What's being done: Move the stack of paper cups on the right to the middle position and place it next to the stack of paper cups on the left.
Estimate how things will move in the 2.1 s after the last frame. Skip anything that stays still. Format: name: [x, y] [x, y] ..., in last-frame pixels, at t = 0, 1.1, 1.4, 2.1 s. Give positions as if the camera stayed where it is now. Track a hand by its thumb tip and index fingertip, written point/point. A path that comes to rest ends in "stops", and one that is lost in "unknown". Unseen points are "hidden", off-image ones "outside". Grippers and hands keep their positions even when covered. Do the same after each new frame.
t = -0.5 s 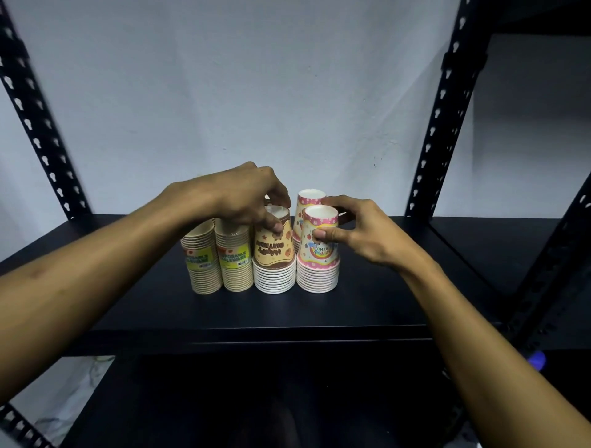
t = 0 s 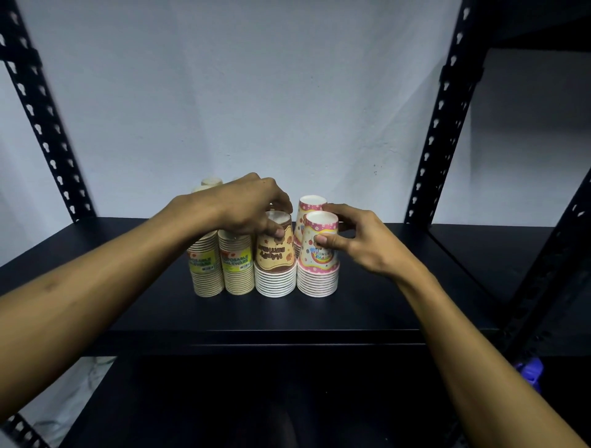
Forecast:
left hand: [286, 232]/[292, 207] [270, 314]/[259, 300] [270, 317]/[259, 299] [185, 250]/[178, 248]
right hand: [319, 240]/[320, 211] [319, 294]/[343, 273] [320, 297]/[343, 274] [350, 222]/[347, 230]

